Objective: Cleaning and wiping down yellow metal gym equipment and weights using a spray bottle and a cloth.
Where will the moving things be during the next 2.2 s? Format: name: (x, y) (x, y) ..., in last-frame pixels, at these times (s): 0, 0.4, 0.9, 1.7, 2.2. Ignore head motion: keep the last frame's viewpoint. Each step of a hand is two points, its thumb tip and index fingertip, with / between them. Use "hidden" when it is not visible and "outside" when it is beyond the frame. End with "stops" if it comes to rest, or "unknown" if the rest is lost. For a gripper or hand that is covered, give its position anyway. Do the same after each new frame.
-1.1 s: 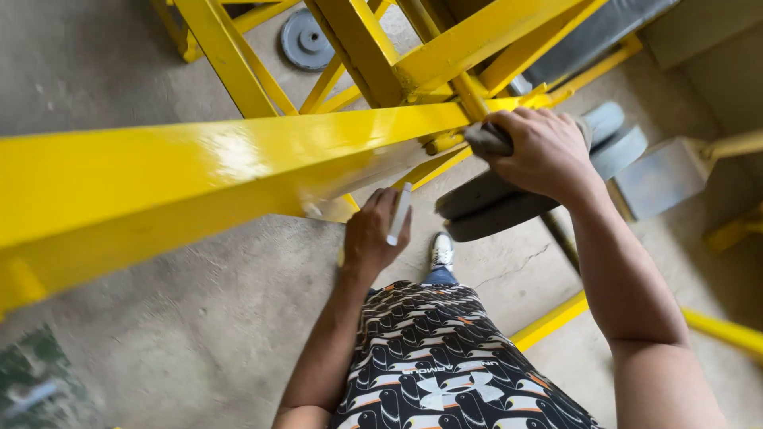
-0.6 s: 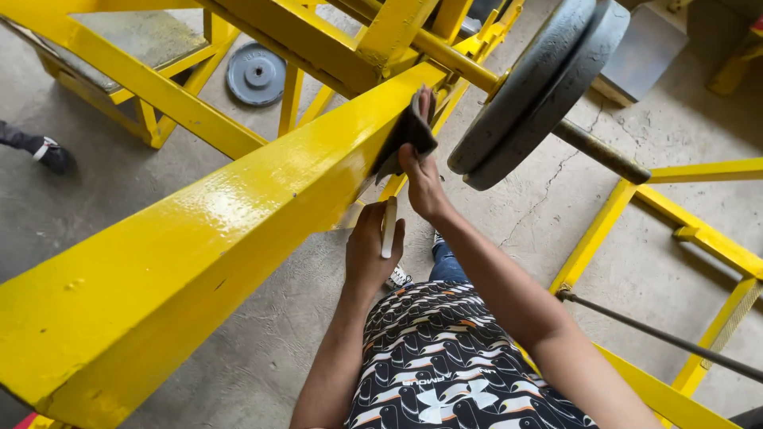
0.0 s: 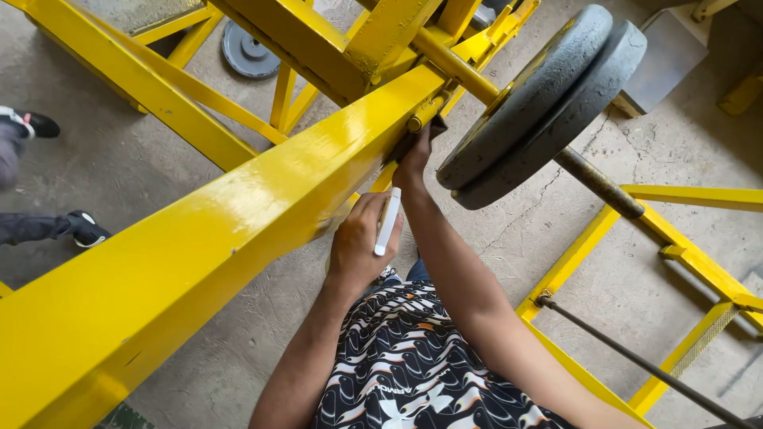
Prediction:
spray bottle with white trigger head: (385, 223) (386, 208) (376, 224) (320, 287) (323, 287)
dark gray cloth: (417, 135) (410, 152) (401, 152) (384, 133) (397, 119)
left hand: (397, 217)/(389, 193) (400, 201)/(389, 181) (389, 215)/(380, 193) (336, 286)/(331, 271) (339, 283)/(330, 266)
right hand: (424, 130)/(408, 129) (411, 142)/(398, 140) (407, 148)/(387, 148) (387, 140)/(391, 93) (402, 105)/(388, 85)

